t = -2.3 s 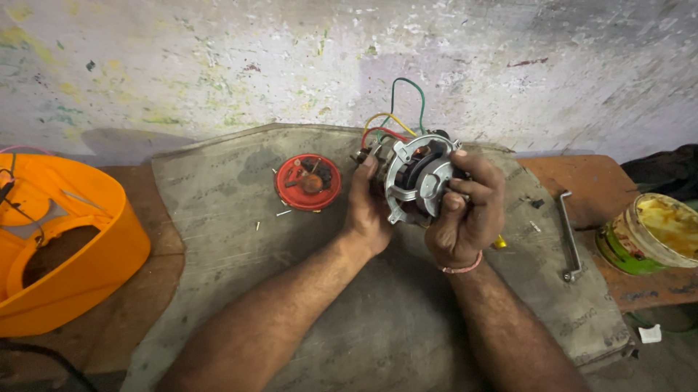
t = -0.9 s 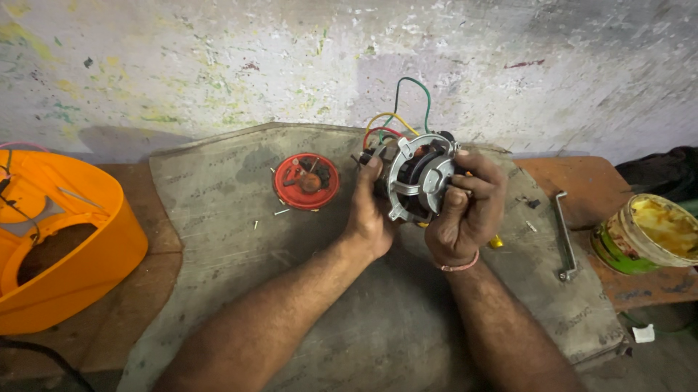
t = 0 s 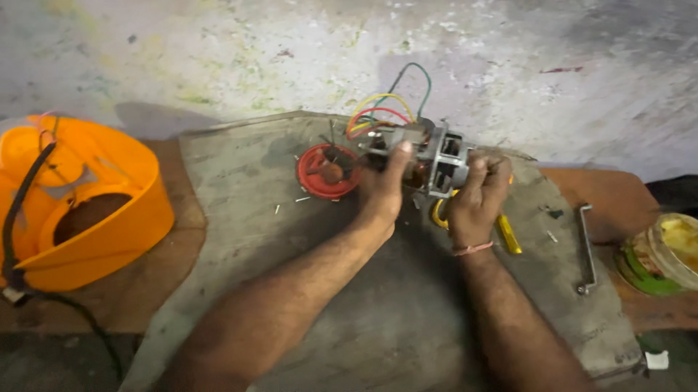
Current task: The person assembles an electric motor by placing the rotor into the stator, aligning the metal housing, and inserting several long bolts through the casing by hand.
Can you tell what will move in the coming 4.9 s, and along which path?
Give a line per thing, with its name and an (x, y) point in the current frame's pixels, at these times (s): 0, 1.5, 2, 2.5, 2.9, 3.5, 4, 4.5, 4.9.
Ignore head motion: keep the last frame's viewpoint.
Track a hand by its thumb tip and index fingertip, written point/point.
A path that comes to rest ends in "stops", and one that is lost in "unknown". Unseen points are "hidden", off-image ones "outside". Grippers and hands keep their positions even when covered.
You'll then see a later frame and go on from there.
electric motor with metal housing and coloured wires: (423, 156) (434, 158) (439, 160) (438, 158) (432, 157) (433, 157) (424, 153) (420, 152) (413, 150)
left hand: (405, 147)/(405, 142) (424, 156)/(428, 166) (425, 158)/(429, 158) (426, 161)/(430, 164) (425, 163)/(428, 164) (421, 160)/(428, 166) (409, 160)/(412, 155) (399, 148)/(414, 153) (397, 150)/(399, 143)
right hand: (480, 158)/(473, 163) (504, 166)/(486, 161) (508, 172)/(491, 168) (511, 166)/(487, 171) (501, 163)/(482, 161) (499, 164)/(487, 159) (465, 174)/(488, 140) (428, 188)/(463, 134) (429, 189)/(458, 136)

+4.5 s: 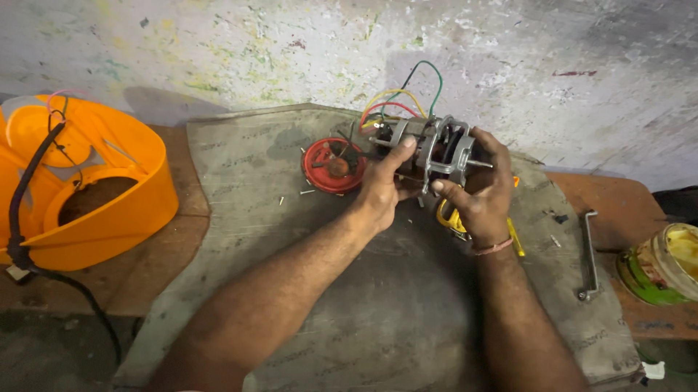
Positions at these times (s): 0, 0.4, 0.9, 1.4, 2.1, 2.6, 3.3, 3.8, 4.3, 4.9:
left hand: (406, 144)/(420, 150) (404, 146)/(406, 139) (400, 141)/(407, 146) (403, 146)/(406, 147) (410, 144)/(412, 139) (419, 153)/(418, 141) (422, 159)/(414, 132) (419, 158)/(419, 143) (420, 161)/(415, 139) (414, 157)/(403, 132)
right hand: (434, 185)/(472, 132) (435, 187)/(467, 134) (431, 193)/(457, 138) (434, 190)/(457, 139) (431, 189)/(456, 137) (440, 178)/(440, 149) (442, 174)/(451, 142) (441, 171)/(455, 146) (449, 166)/(452, 147) (445, 167)/(454, 150)

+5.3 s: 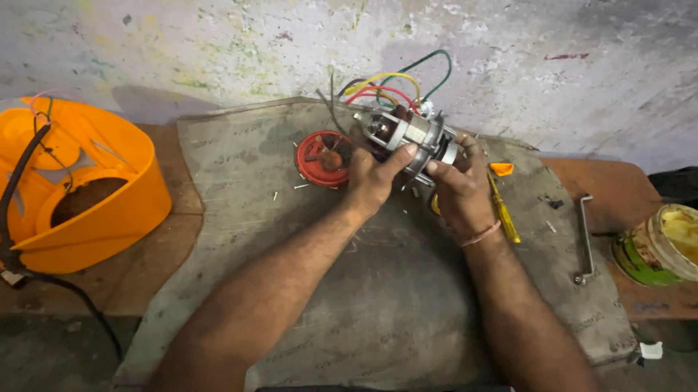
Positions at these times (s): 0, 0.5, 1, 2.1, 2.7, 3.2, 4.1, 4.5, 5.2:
electric motor with metal housing and coloured wires: (412, 139) (411, 139) (411, 140) (416, 146) (430, 157) (412, 140) (403, 139) (407, 138) (401, 131)
left hand: (410, 149)/(399, 126) (411, 149)/(397, 120) (410, 149)/(400, 123) (410, 149)/(410, 138) (407, 165)/(439, 180) (395, 154)/(440, 173) (401, 173)/(375, 90) (411, 146)/(391, 108) (412, 131)/(392, 112)
right hand: (436, 166)/(449, 137) (435, 166)/(446, 137) (441, 155)/(441, 135) (448, 159)/(467, 129) (451, 150)/(472, 135) (414, 128)/(437, 114) (410, 142)/(421, 105) (459, 115)/(449, 98) (409, 188)/(402, 159)

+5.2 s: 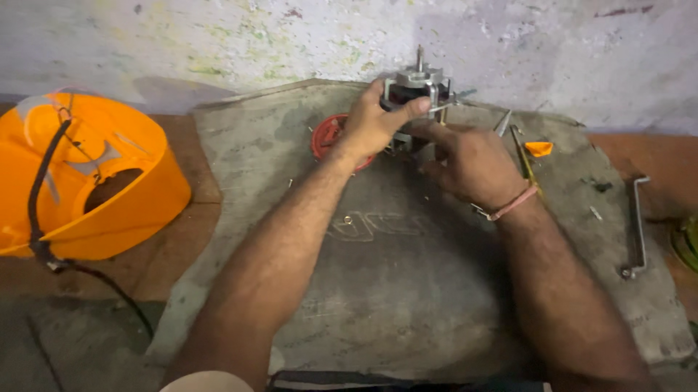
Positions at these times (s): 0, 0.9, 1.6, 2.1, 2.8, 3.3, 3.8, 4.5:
electric motor with metal housing and coloured wires: (417, 107) (423, 109) (443, 117) (439, 121) (432, 121) (434, 120) stops
short black wire lead: hidden (392, 216) (403, 206) stops
left hand: (428, 105)/(409, 87) (433, 117)/(397, 86) (453, 159)/(426, 82) (424, 167)/(398, 54) (429, 171)/(423, 106) (426, 170)/(423, 112) (421, 173)/(417, 116) (425, 168)/(422, 110)
right hand: (424, 168)/(416, 136) (447, 181)/(437, 180) (436, 125)/(457, 77) (438, 138)/(452, 79) (447, 122)/(441, 87) (451, 135)/(453, 71) (430, 156)/(450, 74) (432, 156)/(449, 90)

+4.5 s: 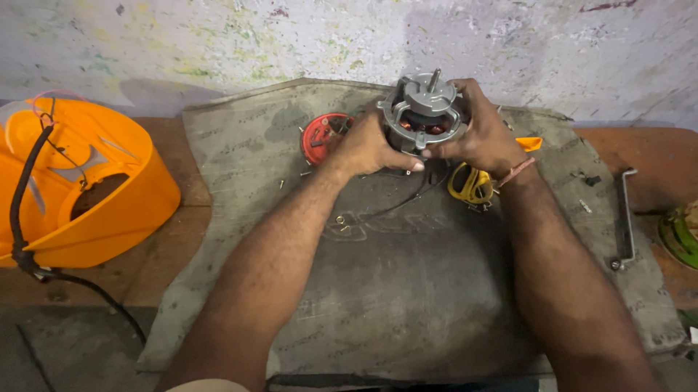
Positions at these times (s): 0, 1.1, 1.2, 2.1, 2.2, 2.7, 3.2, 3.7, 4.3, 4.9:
left hand: (418, 168)/(413, 110) (415, 172)/(414, 122) (417, 172)/(418, 118) (423, 162)/(422, 115) (423, 164)/(424, 115) (420, 162)/(419, 123) (422, 166)/(419, 113) (422, 165)/(419, 113) (418, 160)/(418, 99) (420, 147)/(412, 98)
right hand: (424, 156)/(440, 89) (442, 142)/(440, 88) (442, 142)/(441, 89) (428, 133)/(444, 79) (425, 132)/(436, 89) (425, 137)/(437, 103) (423, 142)/(434, 99) (427, 141)/(437, 104) (427, 136)/(439, 90) (448, 104)/(443, 72)

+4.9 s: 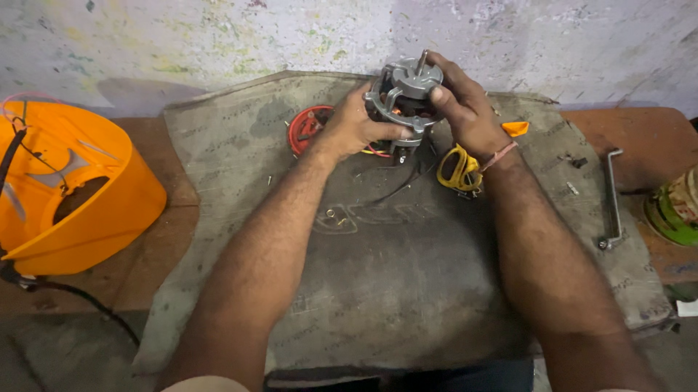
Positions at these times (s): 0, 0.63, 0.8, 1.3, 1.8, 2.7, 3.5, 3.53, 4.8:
yellow-handled scissors: (461, 166) (461, 166) (453, 151) (491, 153) (483, 165) stops
long metal bolt: hidden hidden hidden hidden hidden hidden (428, 90) (428, 90) (415, 108)
right hand: (433, 90)/(427, 57) (458, 153)/(478, 142) (451, 165)/(478, 152) (513, 153)/(524, 141) (488, 187)/(489, 184) (479, 190)/(483, 185) (443, 81)/(442, 72) (443, 81)/(443, 73) (420, 104)/(422, 94)

